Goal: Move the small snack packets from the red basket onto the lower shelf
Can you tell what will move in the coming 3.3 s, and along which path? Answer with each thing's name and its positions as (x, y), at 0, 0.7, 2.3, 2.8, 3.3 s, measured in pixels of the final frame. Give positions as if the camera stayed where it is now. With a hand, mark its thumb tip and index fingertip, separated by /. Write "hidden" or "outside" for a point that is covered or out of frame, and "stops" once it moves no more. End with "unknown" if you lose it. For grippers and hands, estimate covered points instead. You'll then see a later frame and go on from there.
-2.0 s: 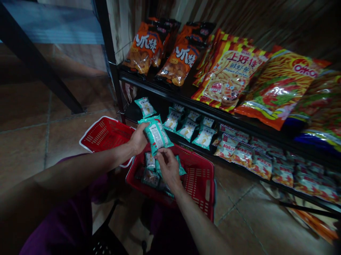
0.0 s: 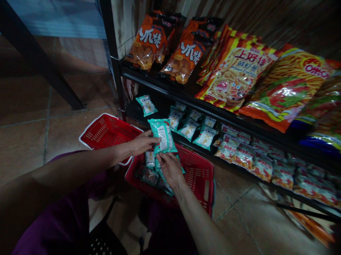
teal and white snack packet: (163, 137) (163, 138) (164, 137) (165, 142) (161, 145)
left hand: (164, 140)/(162, 135) (161, 136)/(161, 135) (155, 128)/(156, 123) (159, 129)/(159, 129) (158, 126)/(153, 131)
right hand: (160, 152)/(166, 158) (158, 152)/(162, 155) (174, 150)/(173, 143) (178, 150)/(178, 153) (177, 148)/(179, 151)

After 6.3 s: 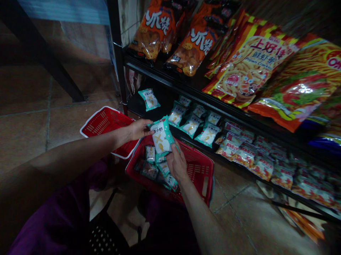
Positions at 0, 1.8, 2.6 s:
teal and white snack packet: (161, 135) (156, 133) (169, 128)
left hand: (153, 125)/(152, 122) (155, 134)/(153, 131) (165, 136)/(165, 127)
right hand: (174, 144)/(170, 135) (160, 141)/(159, 140) (168, 142)/(171, 139)

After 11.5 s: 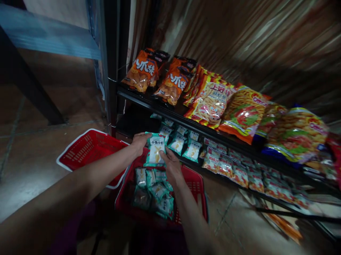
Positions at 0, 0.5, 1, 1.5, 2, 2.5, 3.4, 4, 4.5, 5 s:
teal and white snack packet: (156, 149) (161, 169) (163, 170) (168, 168) (167, 165) (167, 165) (159, 149) (156, 149) (158, 152) (163, 150)
left hand: (152, 135)/(149, 135) (164, 148)/(161, 150) (169, 150)/(164, 152) (168, 165)/(166, 163) (164, 168)/(163, 161) (162, 169)/(163, 162) (156, 153)/(157, 150) (154, 152)/(156, 150) (155, 152)/(157, 150) (156, 155)/(153, 144)
right hand: (160, 151)/(162, 144) (173, 160)/(170, 156) (175, 158)/(175, 158) (179, 157)/(179, 159) (179, 156)/(177, 157) unknown

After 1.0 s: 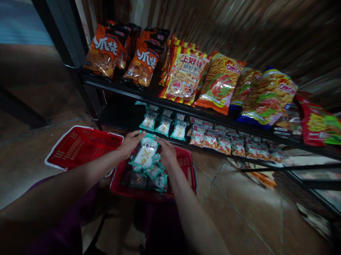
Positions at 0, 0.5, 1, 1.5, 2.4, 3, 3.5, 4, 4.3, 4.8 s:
teal and white snack packet: (146, 152) (151, 149) (151, 147) (150, 147) (140, 133) (137, 134) (139, 136) (144, 133) (142, 133) (138, 137)
left hand: (147, 132)/(146, 136) (149, 147)/(149, 145) (146, 149)/(147, 144) (145, 151)/(146, 145) (137, 138)/(139, 135) (136, 137)/(138, 135) (137, 137)/(139, 135) (138, 140)/(135, 130) (137, 141)/(139, 133) (132, 125)/(139, 131)

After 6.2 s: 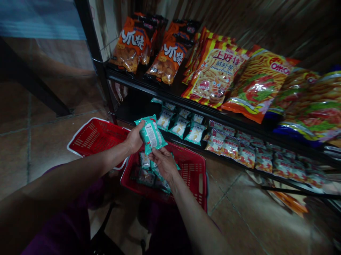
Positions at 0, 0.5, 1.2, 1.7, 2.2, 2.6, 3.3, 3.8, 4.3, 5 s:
left hand: (145, 120)/(152, 122) (145, 120)/(149, 122) (143, 122)/(145, 120) (142, 124)/(143, 122) (140, 120)/(146, 121) (149, 128)/(153, 128) (154, 139)/(157, 130) (155, 139)/(156, 130) (155, 135)/(154, 129) (154, 130)/(151, 127)
right hand: (152, 149)/(155, 151) (151, 151)/(154, 153) (153, 149)/(153, 152) (159, 147)/(160, 147) (159, 146)/(160, 149) (162, 145)/(163, 148) (164, 143)/(165, 146) (164, 142)/(165, 145) (162, 143)/(164, 146) (161, 144)/(162, 148)

